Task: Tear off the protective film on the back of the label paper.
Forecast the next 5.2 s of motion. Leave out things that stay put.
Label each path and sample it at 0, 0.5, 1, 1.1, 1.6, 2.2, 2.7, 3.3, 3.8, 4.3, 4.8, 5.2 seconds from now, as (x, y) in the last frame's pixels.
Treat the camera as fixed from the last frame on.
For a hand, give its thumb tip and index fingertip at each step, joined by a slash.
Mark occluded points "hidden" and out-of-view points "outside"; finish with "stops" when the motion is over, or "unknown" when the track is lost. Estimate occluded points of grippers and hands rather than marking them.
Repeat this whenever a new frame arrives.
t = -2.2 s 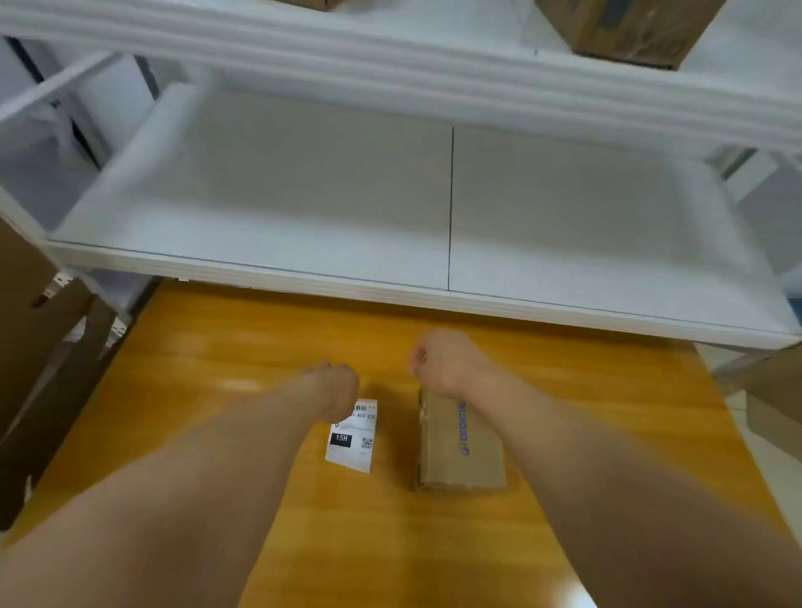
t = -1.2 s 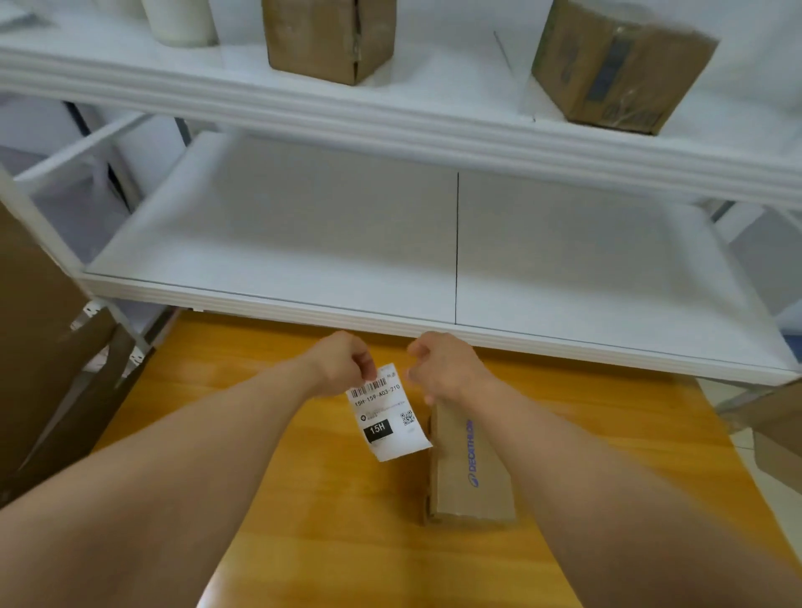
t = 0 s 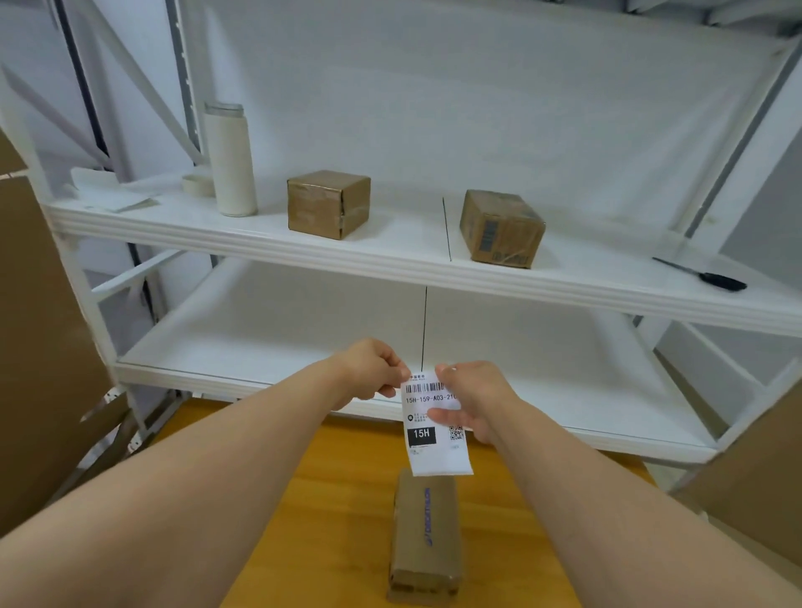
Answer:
white printed shipping label: (435, 425) (427, 408) (424, 394) (423, 393) (423, 390) (423, 387) (410, 360) (416, 360) (418, 355) (418, 354) (416, 358) (415, 363)
left hand: (407, 371)/(404, 376) (397, 353)/(402, 372) (402, 353)/(403, 361) (399, 351)/(402, 362) (398, 350)/(400, 362) (395, 353)/(397, 363) (392, 345)/(399, 349) (404, 346)/(408, 348) (406, 336)/(416, 342) (406, 333)/(414, 339) (401, 340)/(410, 342) (407, 338)/(408, 344)
right hand: (434, 374)/(437, 385) (437, 351)/(432, 367) (433, 341)/(429, 357) (432, 341)/(428, 357) (434, 339)/(430, 355) (433, 340)/(431, 351) (407, 336)/(404, 351) (414, 342)/(409, 352) (421, 334)/(412, 345) (421, 331)/(411, 341) (416, 333)/(407, 345) (415, 343)/(405, 352)

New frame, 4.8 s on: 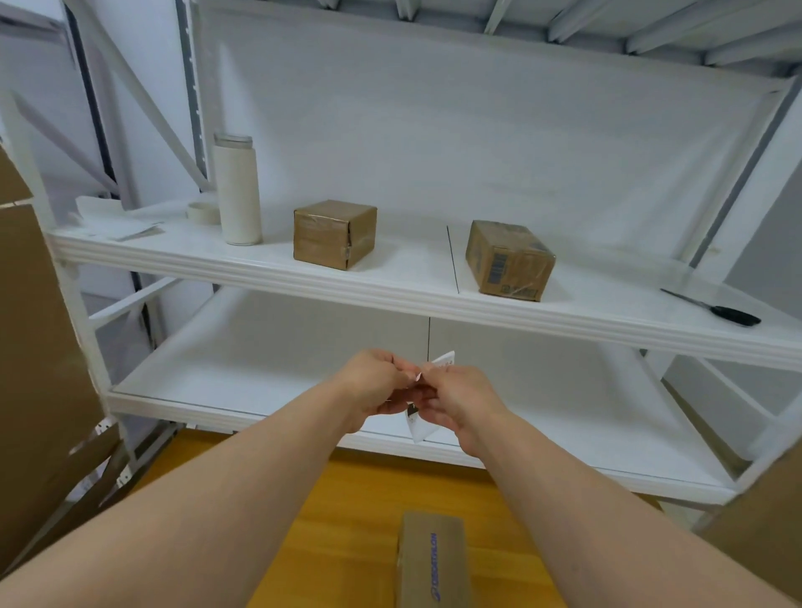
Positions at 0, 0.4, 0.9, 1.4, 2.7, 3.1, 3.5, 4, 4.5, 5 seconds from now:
white printed shipping label: (425, 397) (424, 403) (402, 394) (397, 377) (398, 385) (395, 379) (401, 411) (401, 419) (404, 418) (394, 405)
left hand: (409, 378)/(418, 380) (416, 377)/(416, 382) (407, 354)/(403, 375) (398, 349)/(404, 369) (395, 367)/(398, 371) (387, 366)/(388, 350) (385, 382)/(400, 377) (372, 397)/(396, 373) (385, 383)/(398, 378) (388, 372)/(392, 361)
right hand: (425, 370)/(415, 383) (424, 380)/(413, 389) (409, 374)/(396, 388) (410, 367)/(394, 386) (414, 371)/(400, 394) (410, 373)/(402, 380) (413, 388)/(421, 373) (420, 382)/(407, 375) (415, 385)/(408, 376) (397, 370)/(418, 365)

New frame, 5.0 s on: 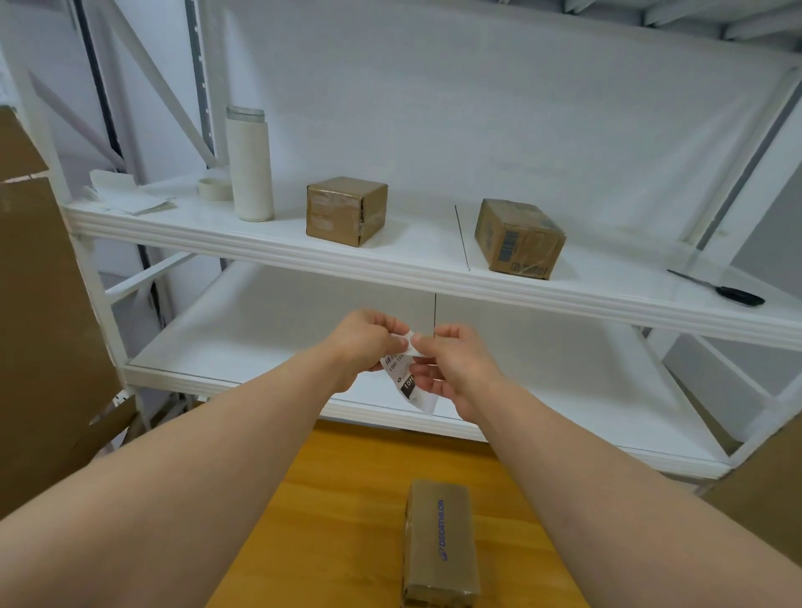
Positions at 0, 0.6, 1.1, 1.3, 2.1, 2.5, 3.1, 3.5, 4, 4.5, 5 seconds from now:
white printed shipping label: (409, 375) (417, 354) (419, 358) (415, 359) (424, 353) (425, 348) (415, 347) (415, 345) (412, 345) (416, 353) (408, 356)
blank white label backing film: hidden (398, 347) (397, 345) (394, 343) (389, 343) (388, 337) (376, 333) (372, 328) (364, 330) (366, 337) (359, 348)
left hand: (403, 343)/(406, 333) (396, 346)/(408, 331) (396, 346)/(396, 333) (392, 345)/(385, 319) (382, 349)/(387, 334) (390, 348)/(391, 329) (382, 339)/(376, 326) (374, 333)/(373, 318) (368, 335)/(362, 319) (361, 338)/(360, 322) (362, 345)/(355, 331)
right hand: (411, 341)/(431, 337) (427, 358)/(423, 351) (431, 357)/(429, 351) (425, 359)/(423, 355) (417, 355)/(426, 350) (423, 352)/(428, 351) (418, 352)/(423, 347) (422, 350)/(429, 346) (422, 350)/(431, 346) (429, 358)/(437, 353) (424, 364)/(430, 353)

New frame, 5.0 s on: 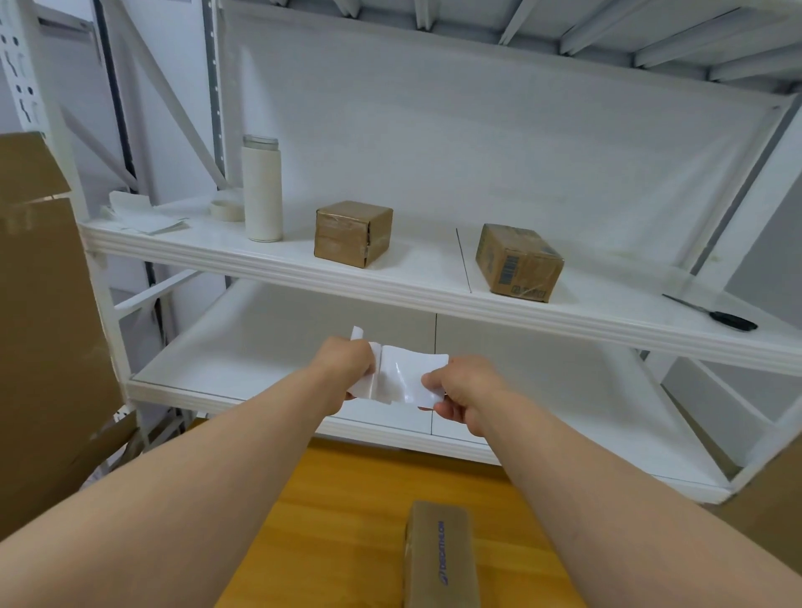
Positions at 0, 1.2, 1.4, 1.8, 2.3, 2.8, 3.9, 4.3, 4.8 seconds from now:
white printed shipping label: (412, 376) (418, 386) (420, 391) (414, 379) (410, 377) (409, 381) (408, 388) (398, 399) (395, 404)
blank white label backing film: (365, 367) (371, 374) (375, 373) (375, 361) (357, 359) (355, 346) (357, 370) (349, 385) (344, 399)
left hand: (367, 365)/(361, 351) (379, 379)/(357, 369) (375, 377)/(356, 372) (381, 344)/(369, 360) (372, 364)/(358, 379) (376, 374)/(367, 377) (352, 393)/(348, 389) (343, 392)/(340, 397) (339, 407)/(334, 414)
right hand: (427, 384)/(433, 374) (435, 390)/(437, 384) (435, 395)/(439, 388) (423, 389)/(428, 384) (420, 389)/(426, 384) (421, 389)/(431, 388) (422, 400)/(431, 397) (413, 408)/(422, 404) (409, 414)/(418, 411)

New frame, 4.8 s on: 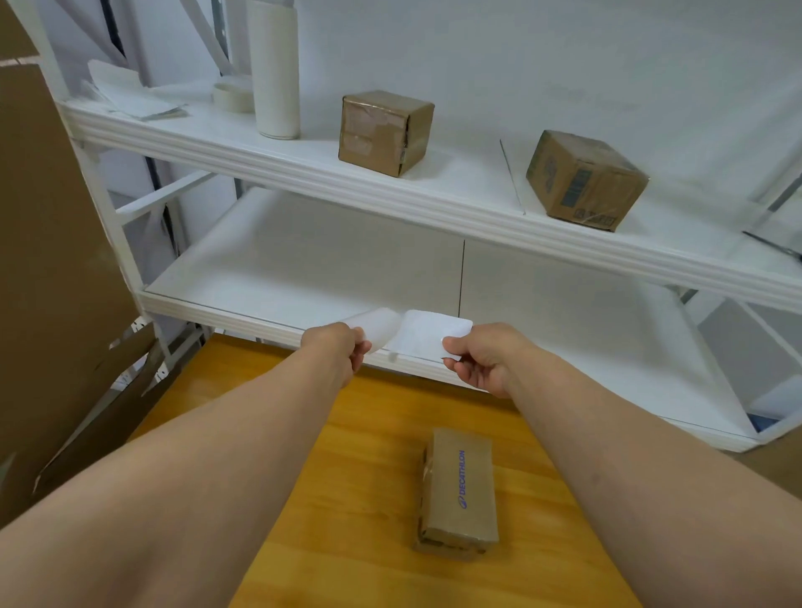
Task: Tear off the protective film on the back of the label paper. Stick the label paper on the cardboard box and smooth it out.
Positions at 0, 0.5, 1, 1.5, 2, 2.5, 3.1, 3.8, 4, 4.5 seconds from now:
white printed shipping label: (427, 336) (421, 348) (413, 355) (437, 343) (460, 346) (477, 341) (470, 321) (482, 329) (491, 333) (496, 340)
blank white label backing film: (373, 327) (370, 410) (318, 486) (311, 545) stops
left hand: (366, 335)/(360, 342) (343, 413)/(344, 410) (328, 434)/(315, 436) (417, 367)/(414, 323) (424, 345)/(445, 322) (443, 344)/(481, 309) (458, 347)/(460, 293) (472, 362)/(470, 299) (476, 365)/(480, 308) (485, 372)/(477, 315)
right hand: (443, 347)/(451, 345) (433, 357)/(440, 355) (423, 365)/(431, 360) (448, 349)/(451, 346) (487, 333)/(488, 332) (521, 310)/(506, 320) (486, 333)/(486, 302) (502, 344)/(496, 301) (513, 347)/(505, 308) (509, 365)/(507, 316)

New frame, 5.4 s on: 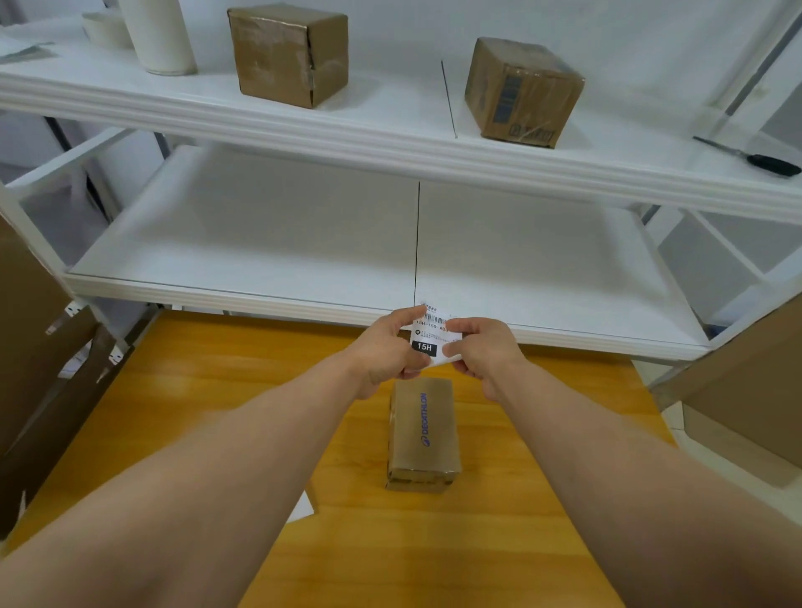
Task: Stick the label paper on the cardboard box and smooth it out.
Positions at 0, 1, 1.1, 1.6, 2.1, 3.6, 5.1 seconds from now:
white printed shipping label: (434, 336) (435, 400) (432, 402) (428, 411) stops
left hand: (429, 367)/(423, 311) (417, 415)/(421, 391) (413, 419)/(419, 395) (405, 427)/(415, 408) (419, 418)/(419, 409) (420, 430)/(416, 407) (418, 434)/(421, 412)
right hand: (445, 353)/(445, 327) (447, 414)/(446, 383) (441, 420)/(443, 388) (437, 438)/(440, 400) (442, 439)/(438, 413) (441, 443)/(442, 396) (435, 443)/(436, 398)

